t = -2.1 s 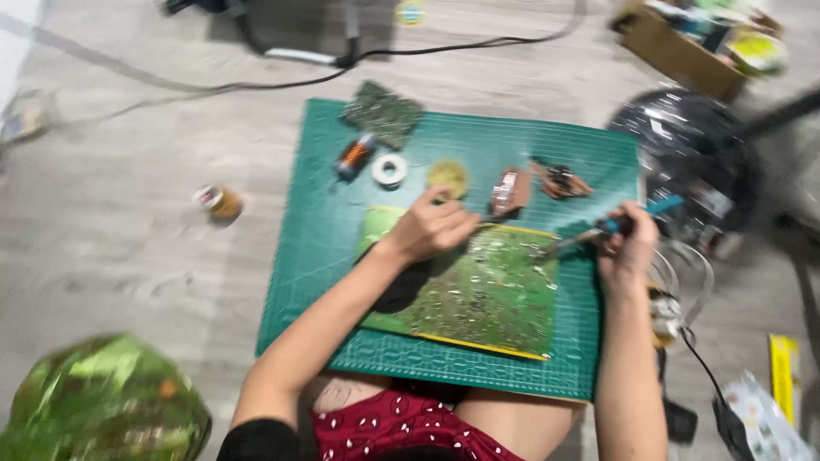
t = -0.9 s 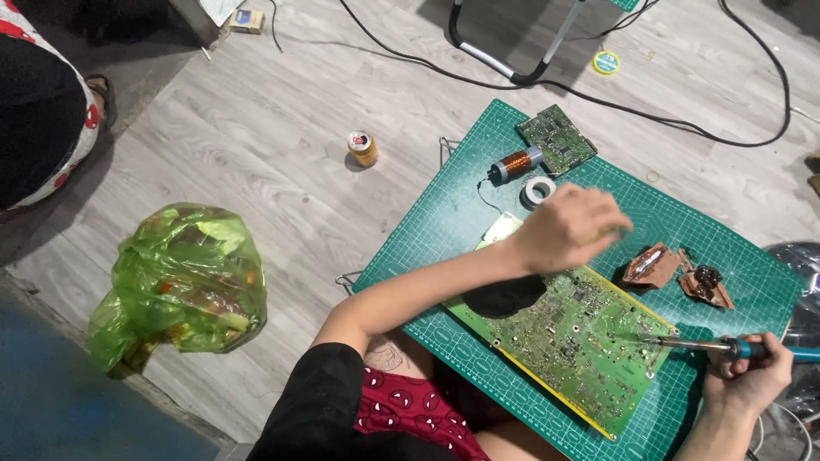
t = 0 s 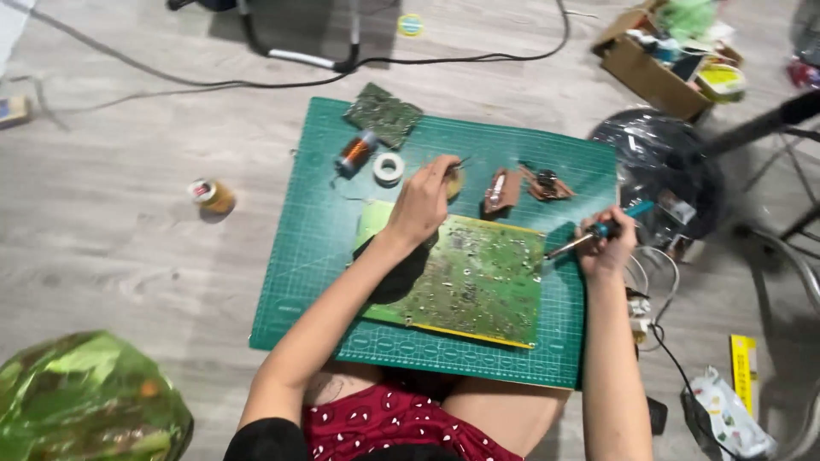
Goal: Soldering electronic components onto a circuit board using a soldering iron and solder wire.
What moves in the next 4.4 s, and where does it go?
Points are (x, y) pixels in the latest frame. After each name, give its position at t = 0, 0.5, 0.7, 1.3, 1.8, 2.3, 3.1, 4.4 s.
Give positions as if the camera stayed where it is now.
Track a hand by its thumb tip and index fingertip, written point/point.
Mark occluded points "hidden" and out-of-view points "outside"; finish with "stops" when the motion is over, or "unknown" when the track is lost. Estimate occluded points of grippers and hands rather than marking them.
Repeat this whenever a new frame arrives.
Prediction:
teal-handled soldering iron: (600, 230) (598, 226) (599, 224) (598, 223) (597, 223) (605, 213) (612, 214) (592, 205)
metal tweezers: (455, 165) (468, 199) (469, 201) (468, 204) (472, 203) (465, 184) (459, 177) (452, 178)
left hand: (445, 176)/(460, 160) (458, 191)/(461, 195) (464, 195)/(461, 198) (465, 202)/(457, 206) (467, 200)/(464, 200) (453, 184)/(460, 177) (450, 176)/(450, 168) (449, 183)/(451, 173)
right hand: (619, 208)/(607, 218) (621, 204)/(610, 217) (622, 203)/(610, 215) (620, 203)/(606, 214) (623, 208)/(610, 215) (622, 211)/(618, 210) (630, 216)/(625, 229) (620, 197)/(602, 201)

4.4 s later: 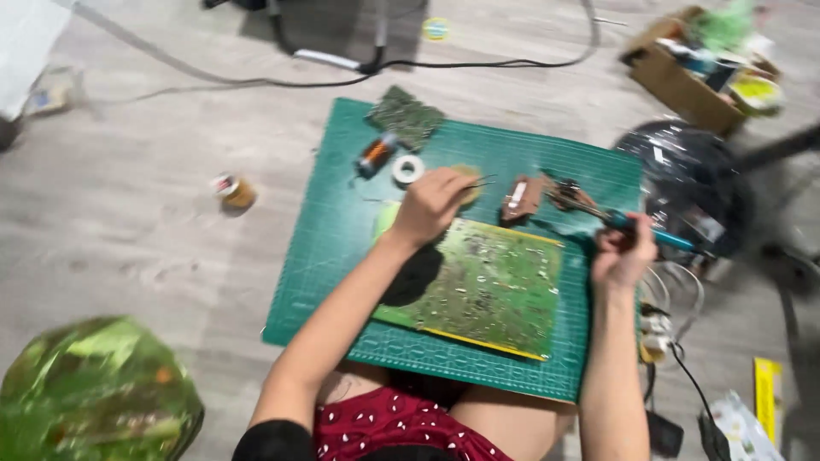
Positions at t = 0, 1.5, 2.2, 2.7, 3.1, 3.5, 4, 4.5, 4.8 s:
metal tweezers: (477, 182) (497, 191) (495, 211) (499, 213) (500, 209) (497, 209) (500, 202) stops
left hand: (473, 187)/(477, 177) (483, 190)/(492, 192) (493, 211)/(488, 214) (497, 214)/(486, 219) (497, 209)/(489, 215) (492, 210)/(487, 213) (489, 201)/(496, 203) (487, 205)/(502, 205) (493, 208)/(499, 210)
right hand: (648, 217)/(629, 219) (652, 220)/(634, 221) (656, 223)/(638, 221) (659, 224)/(642, 222) stops

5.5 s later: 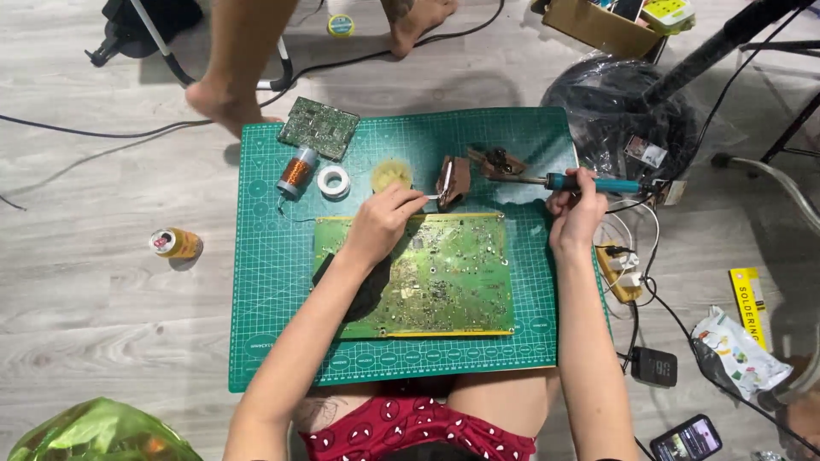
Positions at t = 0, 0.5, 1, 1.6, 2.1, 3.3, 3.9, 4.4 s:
teal-handled soldering iron: (560, 182) (560, 181) (559, 183) (562, 183) (552, 195) (536, 241) (524, 242) (521, 245)
metal tweezers: (429, 197) (431, 194) (431, 196) (431, 192) (420, 181) (412, 191) stops
left hand: (413, 198)/(426, 199) (415, 197)/(428, 196) (419, 196)/(425, 197) (421, 194)/(428, 194) (406, 191)/(411, 182) (410, 190)/(414, 191) (408, 188)/(412, 186) (403, 188)/(408, 187)
right hand: (589, 169)/(570, 173) (587, 170)/(571, 172) (586, 170)/(570, 173) (589, 171)/(573, 174) (573, 175)/(559, 185) (560, 233)/(550, 242) (544, 238)/(541, 248) (551, 238)/(540, 237)

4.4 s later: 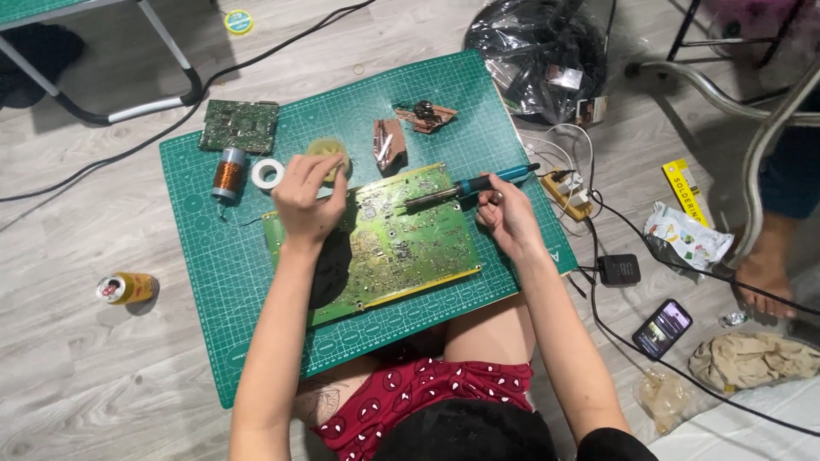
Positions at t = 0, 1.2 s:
metal tweezers: (346, 160) (361, 194)
left hand: (338, 161)/(342, 158) (354, 204)/(364, 185)

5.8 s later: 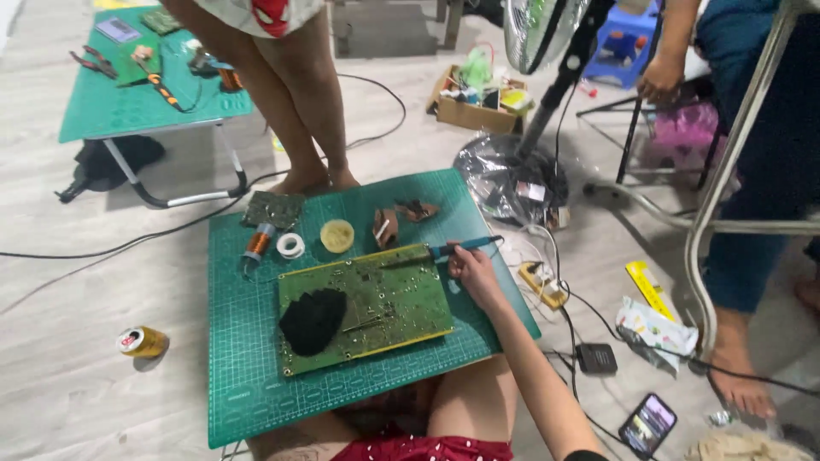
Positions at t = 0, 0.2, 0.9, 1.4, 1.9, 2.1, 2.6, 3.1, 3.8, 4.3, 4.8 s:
teal-handled soldering iron: (442, 251) (439, 252) (444, 252) (447, 252) (460, 245) (460, 248) (457, 244) (460, 223) (442, 213) (439, 213) (433, 208)
metal tweezers: (365, 325) (365, 325) (365, 325) (365, 325) (375, 317) (372, 314) (367, 284) (357, 282) (350, 281) stops
right hand: (457, 244)/(454, 248) (454, 246)/(451, 251) (463, 249)/(452, 247) (469, 242)/(458, 242) (483, 236)/(473, 238) (481, 237)/(471, 239) (478, 235)/(469, 237) (482, 219)/(470, 219) (455, 210)/(447, 218) (453, 209)/(443, 222) (467, 234)/(460, 238)

